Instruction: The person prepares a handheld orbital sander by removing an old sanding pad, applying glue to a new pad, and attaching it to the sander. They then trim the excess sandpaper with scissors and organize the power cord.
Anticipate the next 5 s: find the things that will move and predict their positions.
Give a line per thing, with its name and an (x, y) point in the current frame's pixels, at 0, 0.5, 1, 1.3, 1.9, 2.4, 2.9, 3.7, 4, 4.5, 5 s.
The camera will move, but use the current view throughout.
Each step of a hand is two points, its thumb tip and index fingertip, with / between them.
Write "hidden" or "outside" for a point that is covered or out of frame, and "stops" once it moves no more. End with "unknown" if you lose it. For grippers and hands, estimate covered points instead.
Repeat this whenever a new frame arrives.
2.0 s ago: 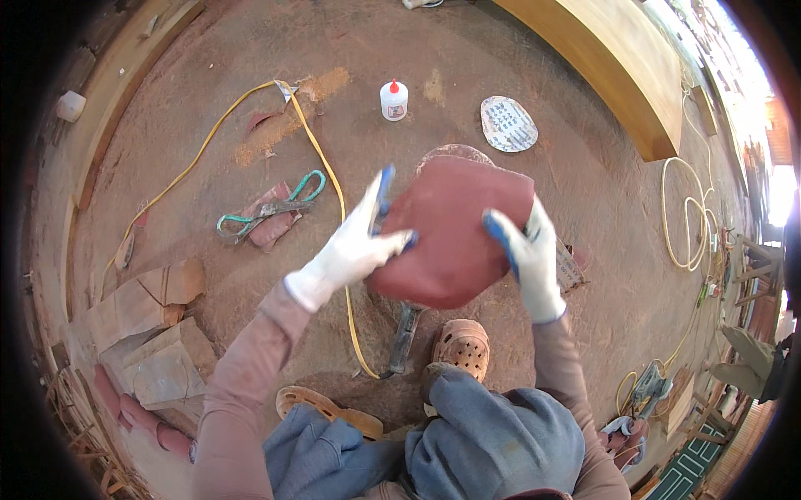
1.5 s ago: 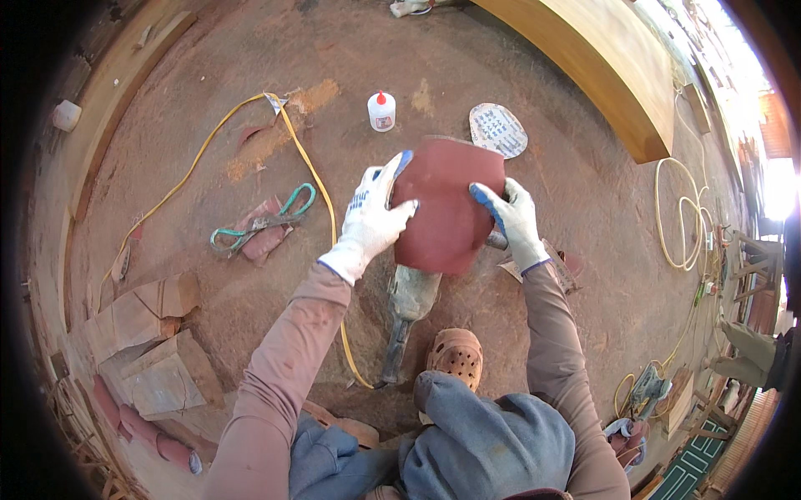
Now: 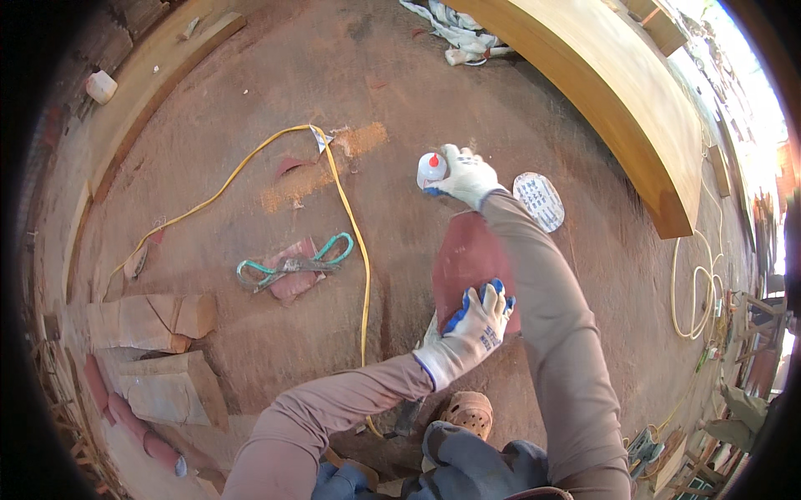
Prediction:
red sandpaper sheet: (473, 272) (487, 258) (478, 268) (487, 270) (482, 268) (484, 273) (489, 246) stops
white glue bottle with red nozzle: (432, 171) (536, 154) (579, 338) (568, 353) (529, 356) (537, 357) (539, 334) (540, 338) (521, 355) (503, 355) (540, 310)
left hand: (488, 331)/(502, 298) (518, 298)/(499, 283) (461, 321)/(489, 297) (465, 320)/(489, 293) (435, 306)/(478, 297) (438, 314)/(465, 294) (475, 247)/(456, 250) (477, 254)/(460, 256) (478, 254)/(462, 255) stops
right hand: (431, 187)/(449, 155) (519, 160)/(539, 145) (563, 337)/(583, 322) (546, 351)/(567, 334) (505, 359)/(526, 338) (514, 359)/(535, 339) (519, 340)/(540, 318) (527, 345)/(546, 317) (507, 365)/(529, 332) (489, 364)/(510, 330) (530, 315)/(545, 292)

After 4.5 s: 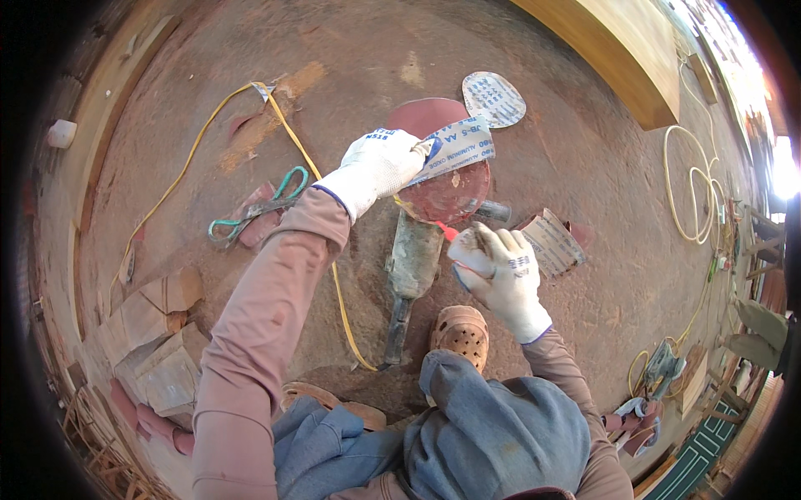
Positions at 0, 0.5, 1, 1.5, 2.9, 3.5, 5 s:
red sandpaper sheet: (439, 142) (440, 142) (440, 140) (440, 142) (438, 161) stops
white glue bottle with red nozzle: (471, 251) (503, 194) (468, 202) (477, 237) (548, 168) stops
left hand: (425, 146)/(414, 155) (426, 147)/(416, 156) (426, 145)/(416, 157) (428, 150)/(416, 159) (442, 239)/(463, 197) (429, 231)/(437, 191) (444, 167)/(440, 130)
right hand: (465, 269)/(480, 226) (500, 208)/(511, 180) (464, 217)/(477, 186) (470, 251)/(482, 218) (541, 171)/(563, 162) (462, 196)/(456, 171) (440, 178)/(464, 153)

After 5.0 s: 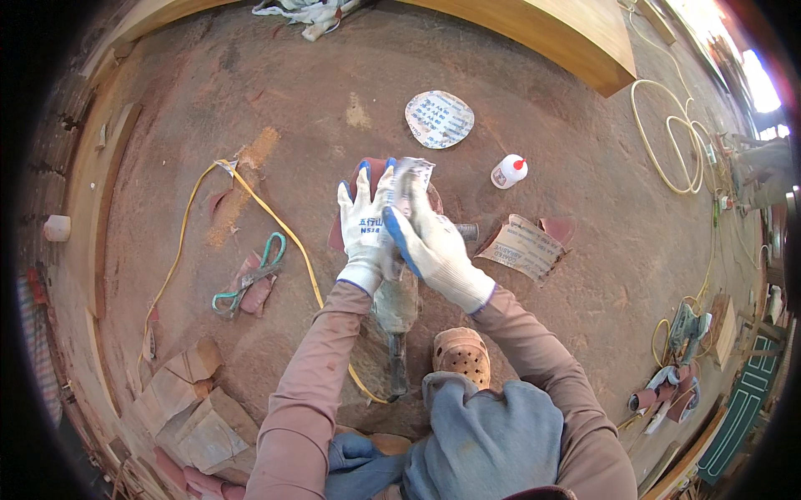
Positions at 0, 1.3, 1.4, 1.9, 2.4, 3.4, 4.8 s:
red sandpaper sheet: (392, 200) (393, 203) (389, 205) (393, 217) stops
white glue bottle with red nozzle: (508, 171) (508, 171) (508, 171) (509, 171) (467, 173) (464, 249) (469, 238)
left hand: (401, 204)/(388, 169) (361, 189)/(379, 169) (355, 188)/(372, 172) (379, 203)/(375, 174) (370, 197)/(368, 173) (370, 196)/(368, 173) (379, 199)/(379, 173)
right hand: (393, 220)/(414, 186) (377, 240)/(409, 192) (368, 237)/(396, 198) (495, 177)/(535, 164) (472, 187)/(462, 154) (471, 261)/(458, 227) (479, 247)/(465, 213)

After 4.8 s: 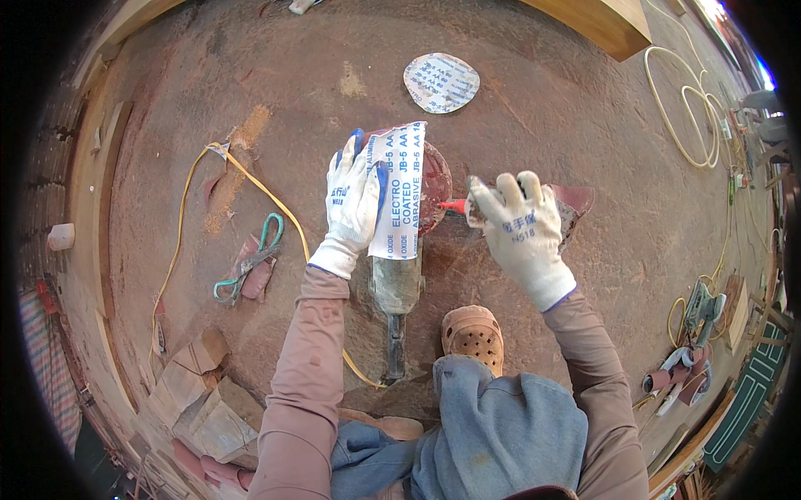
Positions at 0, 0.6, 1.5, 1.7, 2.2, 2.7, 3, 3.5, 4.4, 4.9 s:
red sandpaper sheet: (396, 189) (395, 188) (395, 188) (390, 189) (419, 187) (407, 184) stops
white glue bottle with red nozzle: (479, 209) (485, 175) (456, 209) (484, 144) (533, 143) stops
right hand: (490, 218)/(474, 182) (495, 185)/(478, 149) (459, 212)/(447, 183) (482, 157)/(482, 125) (522, 147)/(549, 130) (415, 179)/(403, 133) (408, 173)/(400, 136) (409, 180)/(405, 139) (406, 187)/(404, 143) (407, 187)/(403, 142)

